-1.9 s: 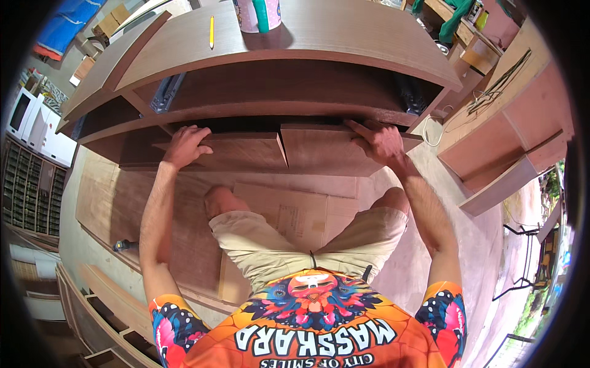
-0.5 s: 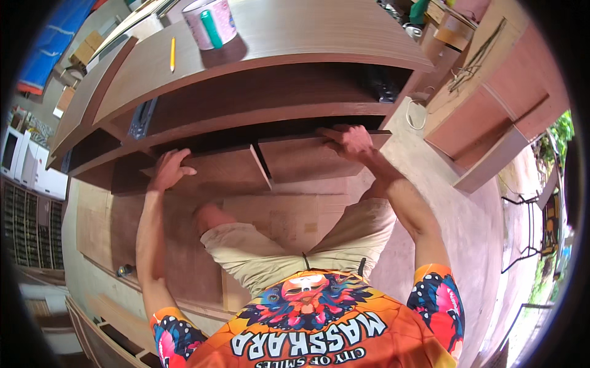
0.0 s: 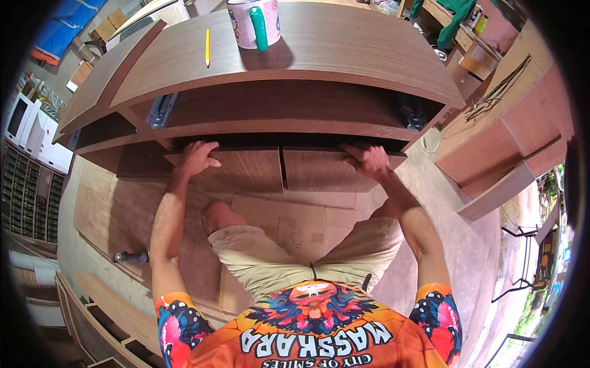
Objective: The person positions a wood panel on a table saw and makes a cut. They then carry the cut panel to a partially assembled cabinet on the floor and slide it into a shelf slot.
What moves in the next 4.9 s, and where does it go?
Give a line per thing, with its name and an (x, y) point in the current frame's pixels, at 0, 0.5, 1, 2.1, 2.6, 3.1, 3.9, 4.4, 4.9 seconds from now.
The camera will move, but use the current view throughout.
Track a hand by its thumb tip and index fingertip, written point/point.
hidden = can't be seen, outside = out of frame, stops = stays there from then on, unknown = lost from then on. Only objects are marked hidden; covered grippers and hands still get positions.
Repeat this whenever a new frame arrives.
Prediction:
brown cabinet door panel: (235, 170) (234, 169) (240, 168) (264, 173) (264, 175) (263, 176) (220, 168) (222, 163) (222, 163)
brown cabinet door panel: (330, 170) (331, 170) (327, 171) (316, 163) (313, 162) (312, 164) (334, 170) (321, 164) (321, 164)
left hand: (218, 165)/(217, 144) (220, 163)/(218, 141) (225, 164)/(226, 138) (271, 154)/(270, 139) (271, 154)/(267, 139) (273, 157)/(270, 143) (257, 163)/(247, 156) (225, 173)/(224, 168) (235, 216)/(233, 208)
right hand: (344, 161)/(340, 145) (347, 160)/(348, 144) (338, 161)/(343, 143) (354, 166)/(381, 161) (354, 166)/(379, 160) (357, 168)/(381, 163) (408, 143)/(405, 143) (322, 133)/(319, 119) unknown

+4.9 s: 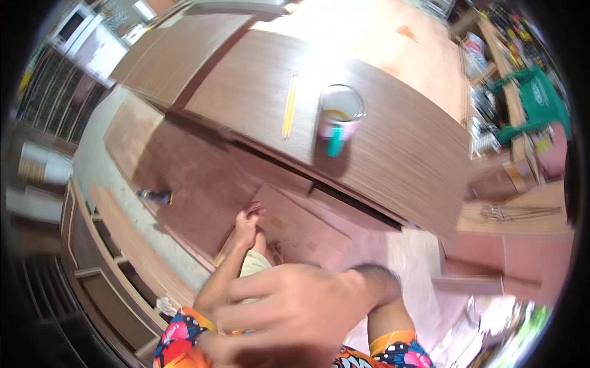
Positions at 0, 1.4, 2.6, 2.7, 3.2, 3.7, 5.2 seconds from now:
brown wood-grain panel marked 53: (183, 57) (190, 59) (154, 44) (146, 52) (234, 367) outside hidden
left hand: (258, 213)/(260, 206) (163, 70)/(161, 66) (123, 67)/(122, 80) (116, 75)/(119, 85) (153, 139)/(163, 153) (234, 329)/(228, 323) (489, 347)/(484, 350)
right hand: (245, 361)/(221, 352) (209, 108)/(245, 105) (232, 87)/(239, 106) (228, 142)/(235, 164) outside outside unknown

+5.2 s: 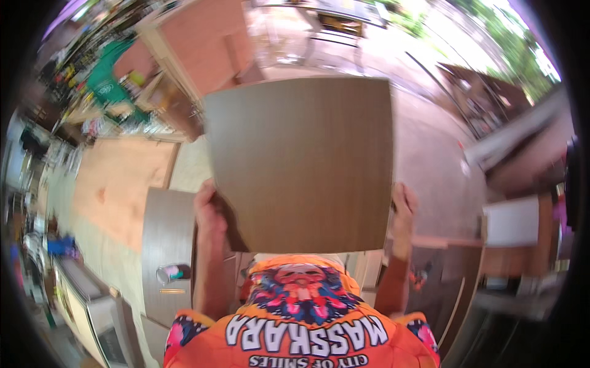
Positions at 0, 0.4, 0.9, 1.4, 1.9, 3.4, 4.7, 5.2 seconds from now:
brown wood-grain panel marked 53: (302, 164) (334, 142) (331, 133) (321, 127) (317, 106) (319, 95) (340, 19) (360, 24)
left hand: (211, 183)/(218, 178) (252, 164)/(255, 164) (247, 140)/(250, 141) (234, 117)/(237, 117) (231, 96)/(235, 98) (243, 45)/(256, 51) outside (341, 13)/(337, 12)
right hand: (396, 187)/(390, 194) (414, 179)/(405, 172) (416, 182)/(409, 172) (410, 178)/(402, 171) (402, 151)/(392, 141) (383, 143)/(373, 142) (360, 53)/(352, 56) (384, 34)/(381, 36)

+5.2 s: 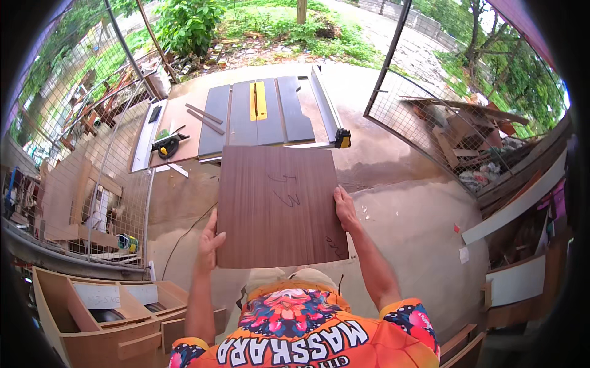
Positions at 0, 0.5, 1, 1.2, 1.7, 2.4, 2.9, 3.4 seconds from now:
brown wood-grain panel marked 53: (279, 206) (295, 169) (297, 160) (298, 158) (296, 150) (306, 153) stops
left hand: (226, 234)/(221, 208) (257, 185)/(251, 175) (262, 172)/(256, 165) (263, 171)/(257, 166) (268, 167)/(263, 163) (237, 176)/(241, 173) (230, 171)/(234, 168) (226, 171)/(231, 169)
right hand: (337, 189)/(332, 186) (340, 154)/(337, 161) (338, 145)/(341, 159) (339, 144)/(343, 157) (311, 204)/(303, 172) (323, 191)/(305, 176) stops

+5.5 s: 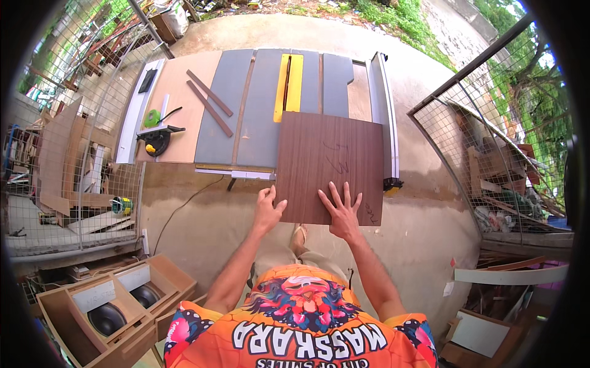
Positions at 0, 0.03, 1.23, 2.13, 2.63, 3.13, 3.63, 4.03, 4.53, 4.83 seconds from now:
brown wood-grain panel marked 53: (331, 167) (331, 167) (331, 157) (332, 154) (331, 153) (331, 151) (332, 150) (331, 147) stops
left hand: (285, 203)/(273, 186) (285, 202)/(273, 186) (281, 213)/(277, 173) (280, 210)/(278, 167) (276, 207)/(276, 165) (275, 203)/(276, 163) (278, 203)/(277, 161) stops
right hand: (338, 221)/(321, 193) (338, 220)/(321, 192) (336, 208)/(322, 179) (338, 203)/(322, 174) (335, 205)/(321, 173) (333, 203)/(320, 169) (338, 198)/(322, 168) stops

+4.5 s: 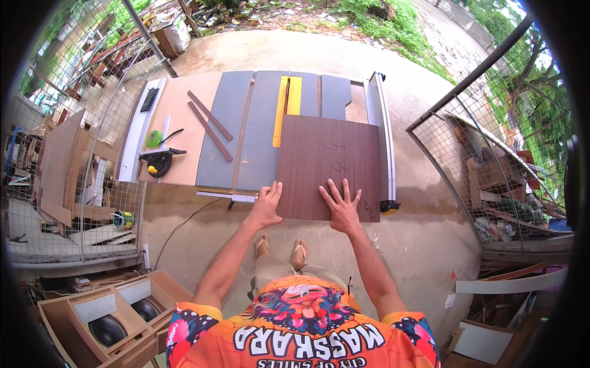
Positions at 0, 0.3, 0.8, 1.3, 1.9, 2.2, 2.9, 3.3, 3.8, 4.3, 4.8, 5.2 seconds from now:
brown wood-grain panel marked 53: (330, 167) (330, 167) (330, 166) (329, 165) (330, 163) (329, 162) (330, 159) (330, 158) (331, 157) (330, 155) stops
left hand: (280, 220)/(279, 183) (278, 219)/(279, 183) (278, 218)/(279, 182) (278, 217)/(279, 180) (277, 215)/(279, 178) (278, 213)/(279, 177) (279, 212)/(278, 173) (279, 210)/(279, 172) (280, 209)/(280, 171) (281, 208)/(280, 168) stops
right hand: (338, 218)/(321, 189) (338, 217)/(321, 189) (338, 216)/(321, 187) (337, 215)/(320, 185) (338, 212)/(321, 183) (338, 210)/(321, 181) (331, 215)/(321, 179) (327, 217)/(321, 178) (307, 210)/(310, 182) (308, 207)/(310, 179) unknown

